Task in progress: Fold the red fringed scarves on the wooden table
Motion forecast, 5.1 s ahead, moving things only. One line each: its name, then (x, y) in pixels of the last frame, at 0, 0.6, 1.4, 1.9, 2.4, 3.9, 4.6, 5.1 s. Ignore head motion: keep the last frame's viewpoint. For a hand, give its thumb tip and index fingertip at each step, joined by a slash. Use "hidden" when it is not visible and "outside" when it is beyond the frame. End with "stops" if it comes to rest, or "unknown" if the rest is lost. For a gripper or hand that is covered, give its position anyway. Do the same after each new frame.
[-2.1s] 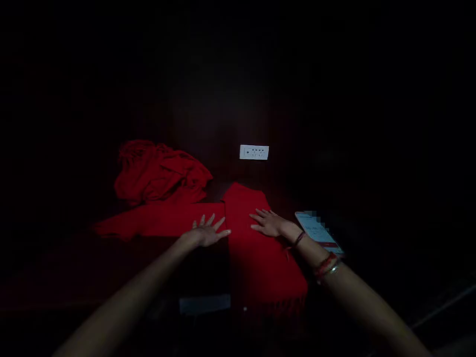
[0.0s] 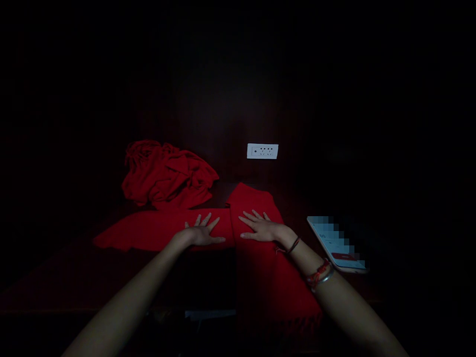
left hand: (226, 240)/(218, 218) (247, 226)/(242, 211) (244, 224)/(240, 206) (244, 224)/(240, 209) (241, 220)/(238, 209) (244, 230)/(243, 216) (245, 246)/(254, 232) (239, 244)/(240, 246)
right hand: (241, 236)/(239, 217) (251, 228)/(251, 212) (250, 227)/(251, 209) (248, 231)/(249, 209) (247, 220)/(248, 207) unknown

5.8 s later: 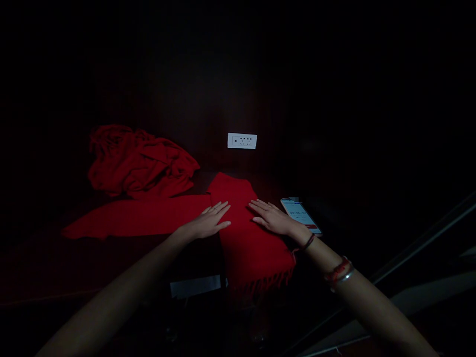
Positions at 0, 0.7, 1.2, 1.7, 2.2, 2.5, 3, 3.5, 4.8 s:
left hand: (229, 222)/(231, 209) (226, 202)/(219, 192) (222, 202)/(213, 193) unknown
right hand: (255, 221)/(249, 208) (234, 200)/(239, 190) (235, 196)/(238, 186) (220, 192)/(218, 187) (212, 187)/(209, 183) (216, 180)/(214, 177) (221, 190)/(217, 185) (232, 185)/(234, 182) (233, 180)/(236, 179)

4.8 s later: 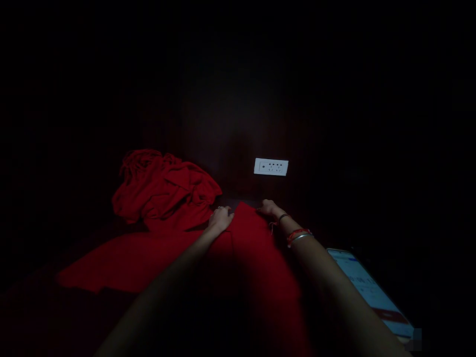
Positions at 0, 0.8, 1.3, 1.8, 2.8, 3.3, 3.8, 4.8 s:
red fringed scarf: (257, 265) (255, 271) (253, 275) (254, 274) (254, 272) (253, 271) (253, 267) (255, 266)
left hand: (232, 213)/(230, 210) (244, 216)/(250, 216) (241, 224)/(243, 224) (238, 229)/(249, 210) (242, 207)/(241, 210) (240, 223)/(237, 212) (237, 225)/(236, 220) (236, 223)/(231, 220)
right hand: (258, 211)/(260, 210) (263, 221)/(256, 223) (261, 222)/(257, 222) (259, 223)/(258, 212) (256, 208)/(256, 212) (251, 197)/(248, 188) (243, 193)/(242, 186) (236, 201)/(235, 196)

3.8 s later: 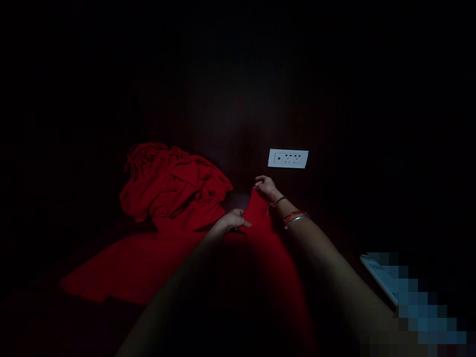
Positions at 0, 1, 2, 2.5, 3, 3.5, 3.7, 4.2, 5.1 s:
right hand: (256, 189)/(255, 180) (249, 198)/(248, 191) (269, 196)/(269, 182) (287, 210)/(286, 196) (296, 200)/(295, 187) (297, 201)/(297, 191) (289, 194)/(289, 184) (254, 188)/(250, 180) (247, 202)/(242, 199)

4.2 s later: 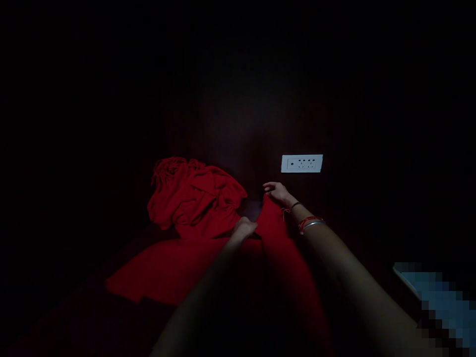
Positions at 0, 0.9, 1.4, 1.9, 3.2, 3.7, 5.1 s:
red fringed scarf: (281, 271) (288, 276) stops
left hand: (256, 226)/(254, 230) (264, 233)/(261, 224) unknown
right hand: (268, 195)/(263, 187) (262, 209)/(256, 206) (258, 217)/(254, 211) (268, 226)/(265, 217) (281, 268)/(279, 247) (269, 228)/(261, 218) (261, 224)/(254, 219)

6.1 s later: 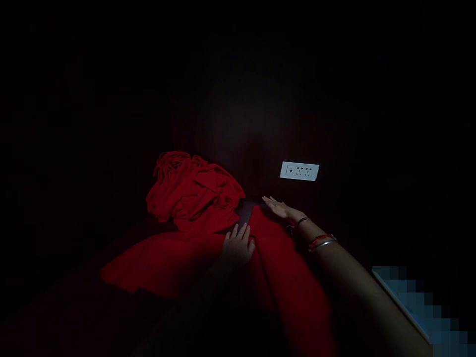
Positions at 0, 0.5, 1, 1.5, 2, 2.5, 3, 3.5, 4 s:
left hand: (252, 241)/(250, 228) (253, 243)/(253, 232) (253, 244)/(253, 232) (250, 243)/(247, 229) (243, 246)/(233, 233) (253, 242)/(253, 231) (259, 233)/(260, 225) (254, 229)/(254, 222) (267, 225)/(270, 218)
right hand: (265, 204)/(261, 199) (252, 223)/(247, 218) (261, 209)/(261, 203) (280, 256)/(277, 239) (273, 259)/(269, 242) (276, 265)/(271, 246) (277, 266)/(271, 248) unknown

